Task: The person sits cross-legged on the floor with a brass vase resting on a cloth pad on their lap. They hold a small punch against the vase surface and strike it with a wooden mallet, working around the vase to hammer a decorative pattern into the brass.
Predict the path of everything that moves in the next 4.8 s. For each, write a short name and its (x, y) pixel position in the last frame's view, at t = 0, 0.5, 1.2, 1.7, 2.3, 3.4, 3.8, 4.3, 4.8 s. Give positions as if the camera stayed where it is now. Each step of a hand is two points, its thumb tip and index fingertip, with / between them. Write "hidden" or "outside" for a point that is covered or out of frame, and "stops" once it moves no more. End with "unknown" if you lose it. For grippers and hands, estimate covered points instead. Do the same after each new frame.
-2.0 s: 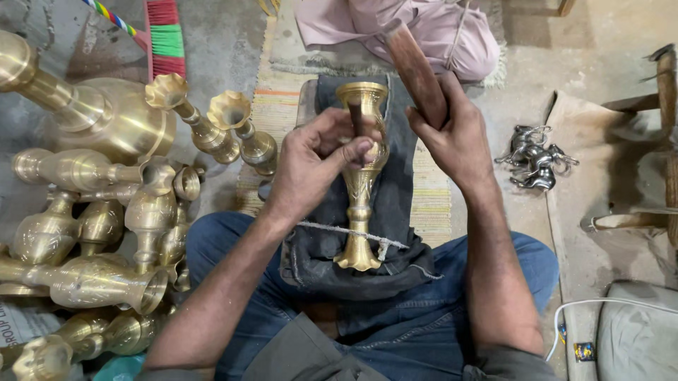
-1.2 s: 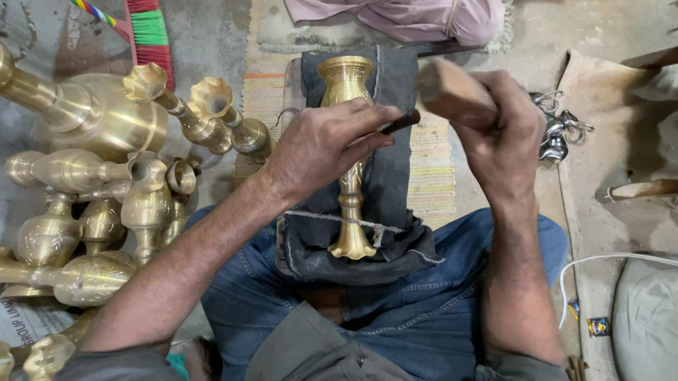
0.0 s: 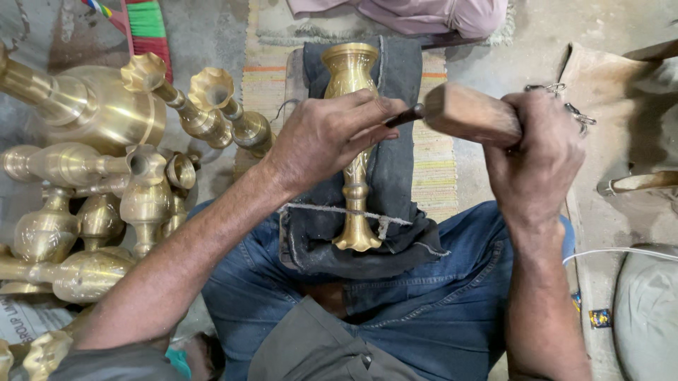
wooden mallet: (487, 120) (485, 124) (492, 120) (528, 102) (492, 114) (521, 94) (504, 94) (475, 115) (477, 106)
small metal punch: (403, 117) (402, 120) (399, 118) (399, 119) (396, 118) (389, 121) (383, 121) (371, 125) (374, 118)
left hand: (393, 141)/(404, 107) (394, 144)/(406, 109) (393, 141)/(401, 105) (389, 143)/(401, 106) (386, 142)/(398, 104) (381, 143)/(392, 106) (377, 144)/(387, 108) (372, 145)/(380, 108) (369, 142)/(378, 110)
right hand: (486, 118)/(513, 114) (494, 121)/(522, 101) (497, 127)/(512, 114) (493, 125)/(515, 109) (492, 116)/(514, 101) (497, 119)/(520, 87) (491, 111)/(509, 91) (482, 109)/(494, 97) (482, 107)/(501, 96)

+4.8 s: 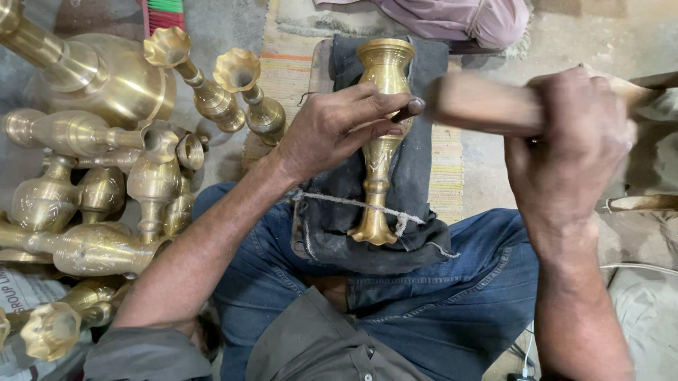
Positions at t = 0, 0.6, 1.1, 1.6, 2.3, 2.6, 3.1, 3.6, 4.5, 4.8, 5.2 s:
wooden mallet: (511, 109) (511, 106) (515, 85) (500, 92) (477, 98) (479, 76) (465, 93) (391, 73) (427, 72) (427, 70) (475, 43)
small metal punch: (406, 112) (394, 114) (387, 110) (383, 110) (375, 111) (372, 112) (367, 120) (306, 178) (386, 189) (363, 132) (429, 76)
engraved brass vase: (378, 148) (378, 148) (378, 148) (378, 148) (378, 148) (378, 148) (378, 148) (378, 143) (381, 123) (384, 125) (383, 130)
left hand: (397, 135)/(411, 104) (387, 134)/(401, 103) (384, 130)/(393, 99) (380, 130)/(389, 101) (373, 128)/(381, 101) (372, 126)/(377, 102) (368, 127)/(370, 103) (334, 161)/(332, 148) (395, 198)/(395, 176) (387, 135)/(381, 105) (422, 104)/(428, 66)
right hand: (516, 111)/(537, 101) (526, 112)/(534, 97) (515, 112)/(528, 93) (517, 105)/(520, 85) (502, 99)/(508, 79) (489, 91)/(507, 76) (489, 89)/(497, 77) (360, 134)/(405, 26) (397, 100)/(414, 26) (396, 105)/(414, 29) (450, 75)/(475, 52)

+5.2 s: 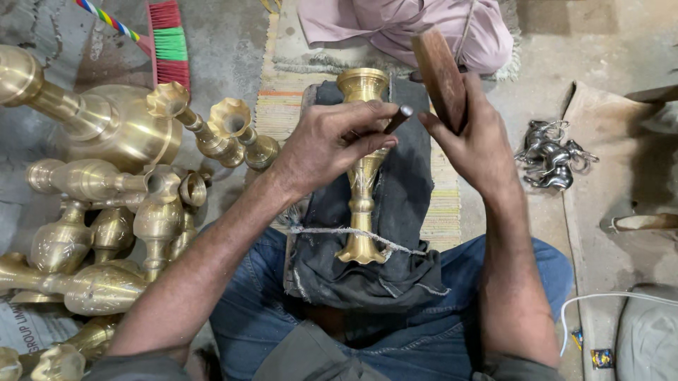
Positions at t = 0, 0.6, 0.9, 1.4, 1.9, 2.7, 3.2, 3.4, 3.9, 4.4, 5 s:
wooden mallet: (443, 85) (469, 112) (491, 100) (462, 114) (481, 98) (481, 112) (481, 89) (475, 92) (468, 109) (472, 93) (462, 97)
small metal punch: (396, 121) (394, 129) (398, 126) (393, 129) (393, 127) (382, 128) (382, 126) (378, 122) (371, 127) (367, 126) (361, 122)
left hand: (391, 147)/(396, 111) (394, 150)/(400, 113) (389, 152)/(399, 117) (391, 148)/(394, 114) (384, 153)/(393, 116) (381, 148)/(386, 113) (377, 149)/(383, 115) (371, 146)/(380, 112) (369, 146)/(372, 112) (364, 149)/(374, 117) (359, 147)/(365, 118)
right hand: (421, 114)/(444, 91) (469, 115)/(486, 100) (464, 114)/(488, 109) (474, 114)/(492, 106) (463, 113)/(489, 96) (486, 117)/(504, 107) (480, 109)/(498, 101) (484, 114)/(499, 103) (485, 112)/(496, 100) (486, 113)/(495, 98) (475, 117)/(486, 97)

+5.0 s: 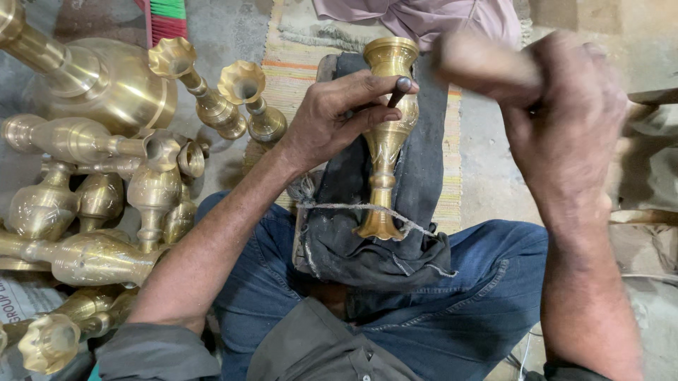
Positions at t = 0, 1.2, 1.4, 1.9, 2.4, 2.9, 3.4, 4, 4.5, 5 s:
wooden mallet: (509, 74) (490, 42) (484, 39) (479, 70) (471, 60) (450, 38) (451, 63) (400, 56) (449, 102) (516, 78)
small metal punch: (398, 93) (382, 95) (380, 93) (372, 101) (365, 98) (357, 95) (356, 105) (310, 118) (426, 93) (456, 105)
left hand: (392, 120)/(405, 89) (383, 119)/(395, 89) (383, 117)/(390, 86) (376, 111)/(374, 86) (372, 116)/(374, 96) (367, 117)/(370, 93) (363, 116)/(366, 100) (322, 122)/(314, 101) (421, 122)/(430, 83) (442, 126)/(457, 91)
right hand: (517, 96)/(536, 75) (507, 73)/(519, 50) (497, 71)/(512, 40) (504, 71)/(503, 58) (493, 70)/(497, 55) (482, 52)/(488, 42) (478, 71)/(470, 57) (369, 114)/(415, 21) (428, 106)/(448, 69) (503, 88)/(531, 60)

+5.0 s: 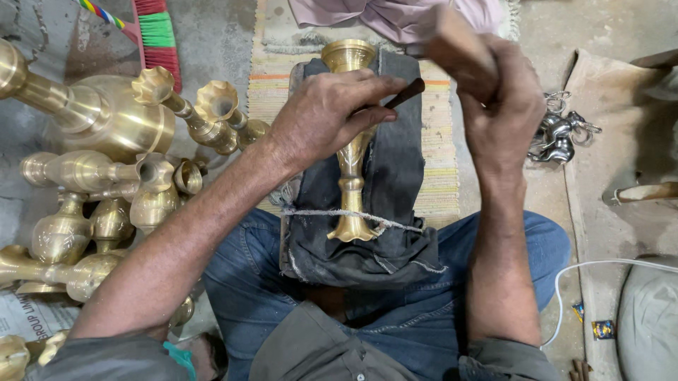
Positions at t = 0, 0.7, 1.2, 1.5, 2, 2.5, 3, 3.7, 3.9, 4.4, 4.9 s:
wooden mallet: (468, 59) (462, 82) (497, 64) (454, 84) (497, 63) (451, 85) (501, 63) (445, 87) (450, 79) (459, 81) (457, 52)
small metal punch: (404, 95) (396, 105) (398, 101) (390, 107) (392, 101) (385, 107) (382, 104) (367, 107) (363, 105) (356, 103) (353, 94)
left hand: (393, 118)/(402, 82) (389, 124)/(397, 90) (384, 125)/(394, 90) (386, 125)/(392, 92) (378, 126)/(390, 88) (378, 128)/(382, 97) (371, 128)/(378, 97) (363, 125)/(370, 98) (362, 123)/(366, 93) (358, 119)/(357, 85) (350, 121)/(357, 89)
right hand: (460, 72)/(479, 40) (455, 78)/(478, 66) (464, 83)/(480, 74) (451, 80)/(475, 72) (451, 81)/(479, 61) (453, 86)/(475, 71) (469, 91)/(487, 78) (464, 100)/(479, 70) (464, 79)/(479, 61) (466, 83)/(478, 67) (461, 71)/(482, 62)

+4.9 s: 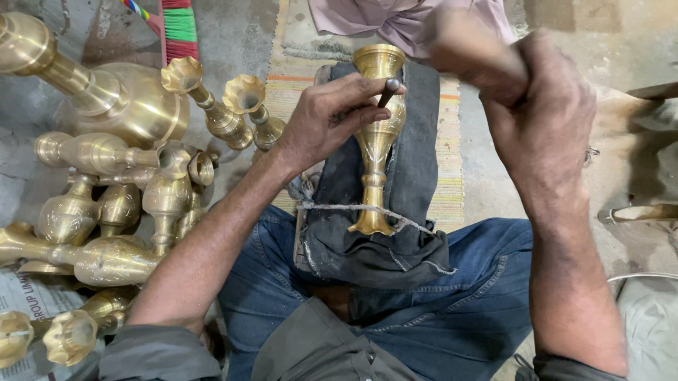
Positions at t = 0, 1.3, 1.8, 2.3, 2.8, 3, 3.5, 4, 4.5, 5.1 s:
wooden mallet: (489, 61) (475, 49) (466, 80) (462, 72) (445, 62) (441, 59) (429, 78) (421, 84) (463, 63) (490, 97)
small metal punch: (387, 94) (372, 95) (367, 109) (361, 104) (357, 99) (357, 100) (347, 92) (336, 84) (427, 97) (425, 110)
left hand: (381, 119)/(391, 89) (373, 116)/(378, 89) (372, 117)/(371, 97) (368, 117)/(366, 103) (362, 120)/(367, 96) (361, 120)/(365, 97) (360, 122)/(360, 107) (347, 107)/(344, 75) (422, 121)/(431, 85) (416, 128)/(432, 98)
right hand: (491, 79)/(513, 72) (483, 76)/(495, 57) (475, 84)/(488, 67) (465, 77)/(475, 54) (459, 75)/(471, 53) (458, 72)/(467, 49) (429, 73)/(437, 46) (391, 114)/(404, 66) (453, 95)/(476, 55) (485, 85)/(507, 77)

